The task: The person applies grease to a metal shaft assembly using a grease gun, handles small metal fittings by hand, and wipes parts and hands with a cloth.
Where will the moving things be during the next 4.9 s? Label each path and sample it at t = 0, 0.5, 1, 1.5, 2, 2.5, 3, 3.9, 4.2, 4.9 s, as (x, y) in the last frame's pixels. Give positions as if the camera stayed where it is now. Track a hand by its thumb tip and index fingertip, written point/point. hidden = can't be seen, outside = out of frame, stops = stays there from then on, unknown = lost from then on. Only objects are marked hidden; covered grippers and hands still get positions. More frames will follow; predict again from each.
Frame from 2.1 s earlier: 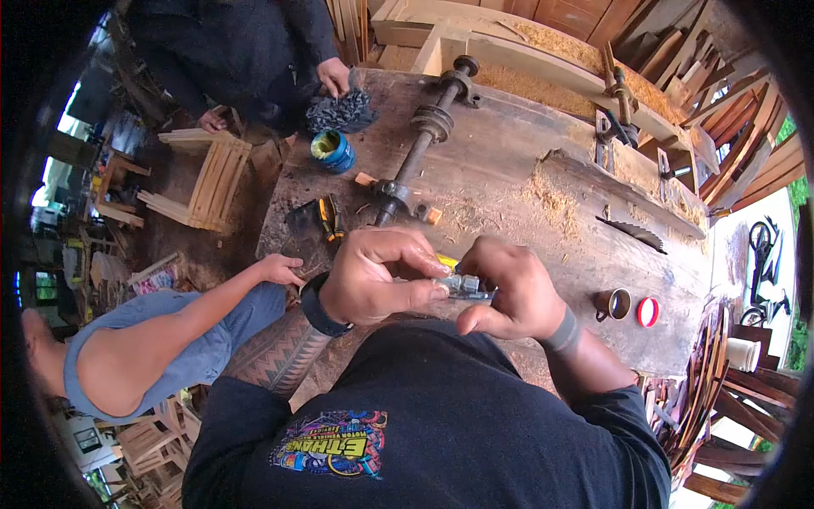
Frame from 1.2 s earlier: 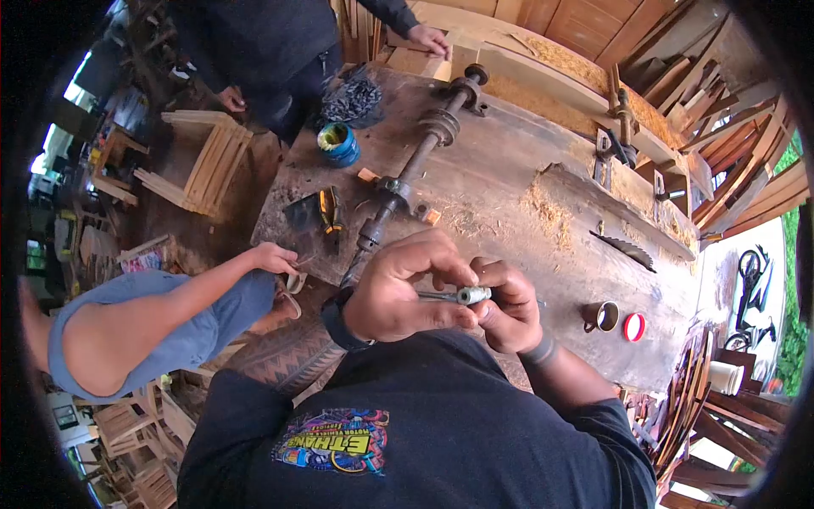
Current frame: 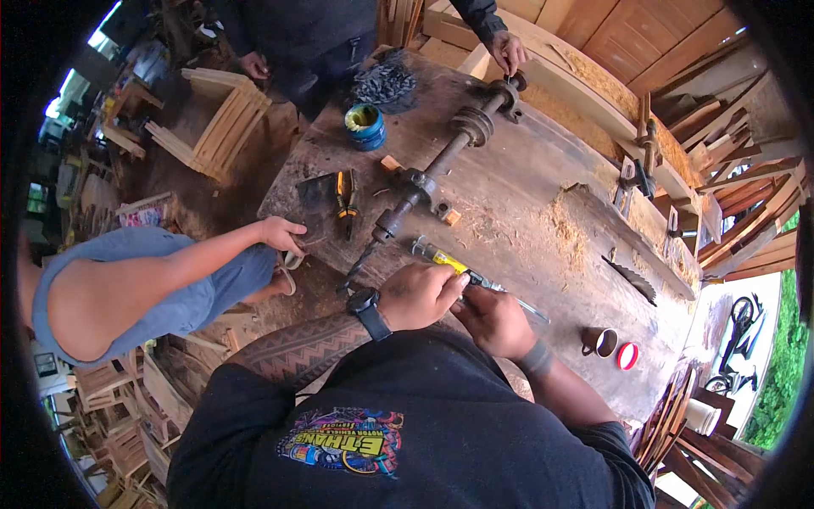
small silver grease coupler: hidden hidden (456, 283) (436, 280) (415, 277) (320, 298) (241, 313) (230, 329) (226, 334) (253, 316)
left hand: (465, 281)/(448, 287) (454, 267)/(452, 263) (455, 269)/(451, 276) (448, 259)/(448, 281) (412, 263)/(412, 268) (314, 281)/(328, 294) (230, 302)/(247, 302) (198, 328)/(217, 325) (217, 319)/(229, 327) (239, 302)/(247, 320)
right hand: (455, 311)/(466, 308) (453, 301)/(466, 286) (456, 292)/(459, 305) (459, 297)/(471, 284) (416, 295)/(425, 286) (333, 317)/(328, 295) (239, 329)/(254, 322) (216, 331)/(230, 339) (237, 349)/(235, 338) (237, 290)/(262, 298)

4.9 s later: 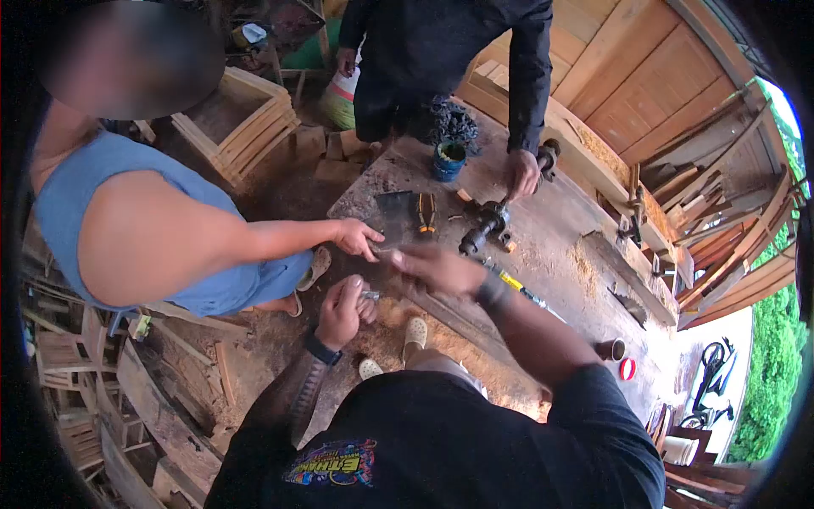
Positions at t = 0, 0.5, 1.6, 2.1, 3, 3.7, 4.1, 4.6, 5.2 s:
small silver grease coupler: (370, 295) (326, 320) (389, 318) (496, 307) (589, 292) (599, 296) (601, 299) (586, 299) (607, 296)
dark patterned cloth rag: (448, 125) (452, 119) (728, 300) (604, 335) (561, 311) (566, 318) stops
left hand: (356, 279)/(359, 299) (308, 305)/(321, 319) (388, 289)/(378, 317) (561, 300)/(549, 317) (594, 305)/(583, 293) (600, 319)/(598, 298) (589, 305)/(589, 302) (591, 306)/(588, 298) (583, 311)/(588, 305)
right hand: (395, 255)/(399, 274) (422, 136)/(432, 135) unknown

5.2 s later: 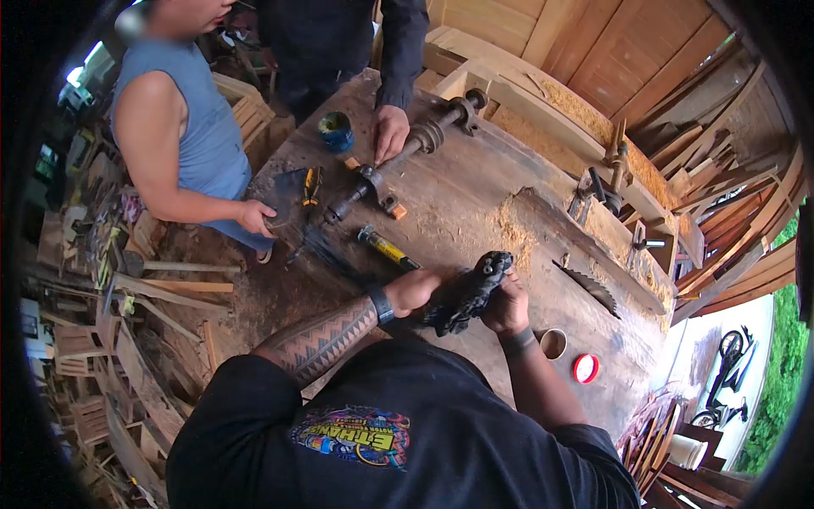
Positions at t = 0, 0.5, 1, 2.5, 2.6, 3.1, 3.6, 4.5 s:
small silver grease coupler: (490, 267) hidden hidden hidden hidden hidden hidden (469, 274)
left hand: (456, 287)/(473, 279) (452, 265)/(464, 260) (454, 274)/(456, 267) (454, 272)/(461, 276) (450, 273)/(462, 273) (468, 267)/(472, 272) (458, 264)/(460, 264) (460, 279)/(471, 276)
right hand: (498, 275)/(488, 262) (475, 276)/(470, 259) (472, 271)/(465, 263) (472, 293)/(475, 283) (476, 300)/(479, 289) (489, 274)/(488, 271) (491, 267)/(486, 261) (477, 288)/(481, 277)

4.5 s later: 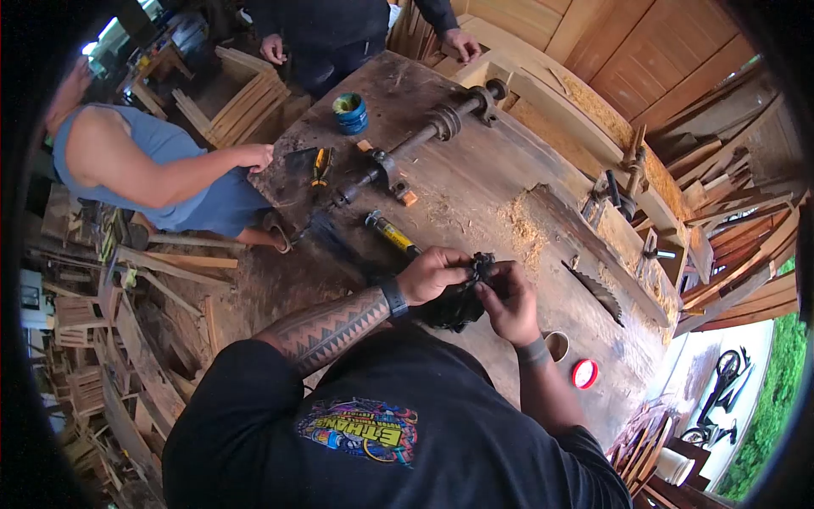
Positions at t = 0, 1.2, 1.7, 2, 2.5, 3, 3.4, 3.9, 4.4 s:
small silver grease coupler: (477, 270) hidden (490, 321) (494, 328) (501, 338) stops
dark patterned cloth rag: (455, 300) (468, 286) (456, 296) (455, 295) (435, 257) (397, 229) (392, 224) (372, 205) (395, 216)
left hand: (467, 273)/(478, 272) (447, 284)/(450, 284) (433, 294)/(437, 287) (425, 289)/(434, 283) (415, 209)/(431, 197) (390, 262)/(394, 238) (315, 223)/(317, 221) (311, 266)/(319, 251) (370, 252)/(379, 230)
right hand: (483, 285)/(489, 274) (460, 307)/(465, 292) (494, 329)/(498, 324) (497, 338)/(501, 328) (454, 233)/(444, 223) (396, 159)/(393, 152) (393, 158)/(393, 153) (394, 156)/(398, 147) (385, 150)/(398, 155)

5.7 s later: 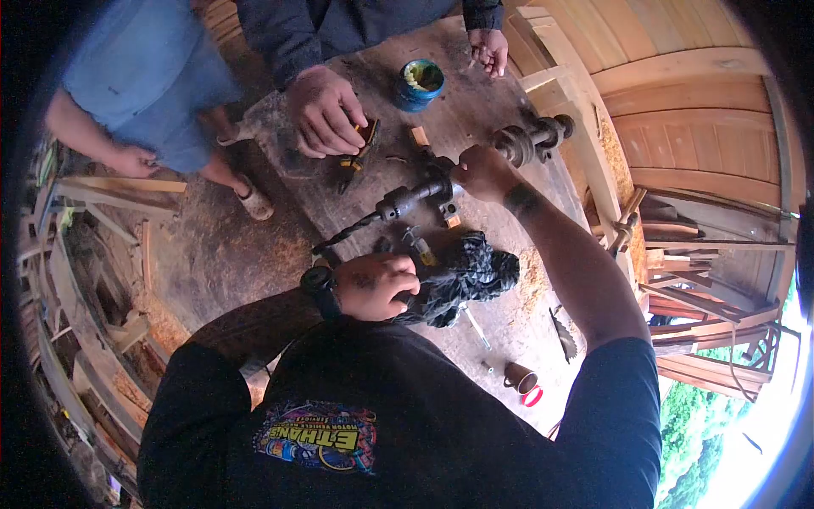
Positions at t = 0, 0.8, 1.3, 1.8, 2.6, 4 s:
dark patterned cloth rag: (464, 276) (464, 274) (470, 273) (472, 274) (469, 284) (476, 293)
left hand: (401, 308)/(413, 291) (400, 306)/(411, 290) (399, 307)/(408, 291) (414, 320)/(423, 304) (430, 287)/(432, 276) (458, 297)/(465, 290)
right hand: (454, 175)/(468, 174) (464, 178)/(466, 168) (490, 161)/(493, 158) (478, 183)/(478, 179) (507, 230)/(503, 232) (479, 302)/(479, 292)

